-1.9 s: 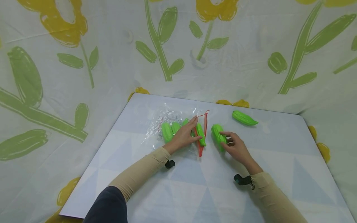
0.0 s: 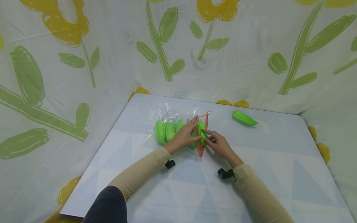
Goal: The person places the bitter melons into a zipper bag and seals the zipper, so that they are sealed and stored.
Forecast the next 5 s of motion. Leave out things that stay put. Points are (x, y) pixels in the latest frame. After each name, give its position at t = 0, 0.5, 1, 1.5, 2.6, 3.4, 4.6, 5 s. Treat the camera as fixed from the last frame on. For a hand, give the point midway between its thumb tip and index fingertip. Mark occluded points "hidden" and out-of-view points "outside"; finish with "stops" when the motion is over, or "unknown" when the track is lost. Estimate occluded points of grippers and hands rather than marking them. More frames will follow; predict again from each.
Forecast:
right hand: (202, 136) (200, 136) (200, 136) (201, 136) (221, 132) (240, 127) (246, 120) (247, 120)

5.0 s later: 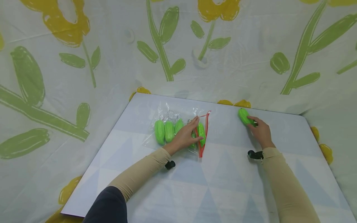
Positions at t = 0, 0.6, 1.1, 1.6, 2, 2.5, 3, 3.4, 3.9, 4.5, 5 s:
green bitter melon: (246, 118) (245, 122) (243, 127) (240, 131) (237, 134) (234, 136) (228, 136) (221, 137) (215, 139) (211, 137) (211, 136)
right hand: (248, 120) (246, 125) (244, 130) (242, 134) (238, 139) (237, 141) (231, 140) (224, 141) (219, 143) (214, 143) (213, 140)

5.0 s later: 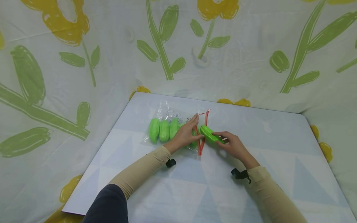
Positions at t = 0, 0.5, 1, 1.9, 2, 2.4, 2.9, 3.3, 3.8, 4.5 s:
green bitter melon: (210, 134) (209, 128) (206, 127) (204, 126) (203, 125) (200, 125) (200, 124) (197, 122) (196, 121) (192, 119)
right hand: (213, 139) (211, 132) (208, 130) (207, 126) (206, 126) (206, 128) (206, 126) (205, 125) stops

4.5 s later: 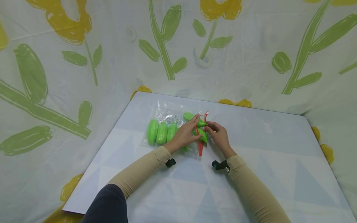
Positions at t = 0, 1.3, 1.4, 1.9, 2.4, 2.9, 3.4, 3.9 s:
left hand: (200, 126) (200, 126) (200, 126) (200, 126) (200, 127) (201, 128) (200, 125) (197, 118)
right hand: (205, 125) (206, 133) (206, 133) (206, 133) (210, 131) (213, 129) (214, 128) (212, 125)

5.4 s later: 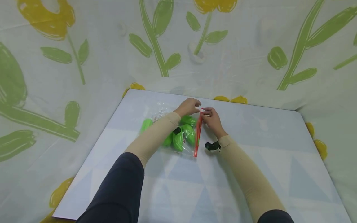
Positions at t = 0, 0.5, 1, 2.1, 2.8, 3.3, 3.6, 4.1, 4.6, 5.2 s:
right hand: (201, 112) (200, 111) (200, 110) (199, 114) (198, 113) (198, 116) (198, 119) (198, 125) (198, 132) (198, 141)

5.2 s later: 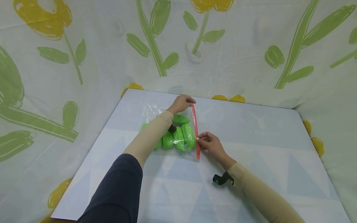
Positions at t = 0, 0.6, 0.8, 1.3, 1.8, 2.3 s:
right hand: (197, 140) (198, 149) (199, 151) (200, 154) (199, 153) (203, 148)

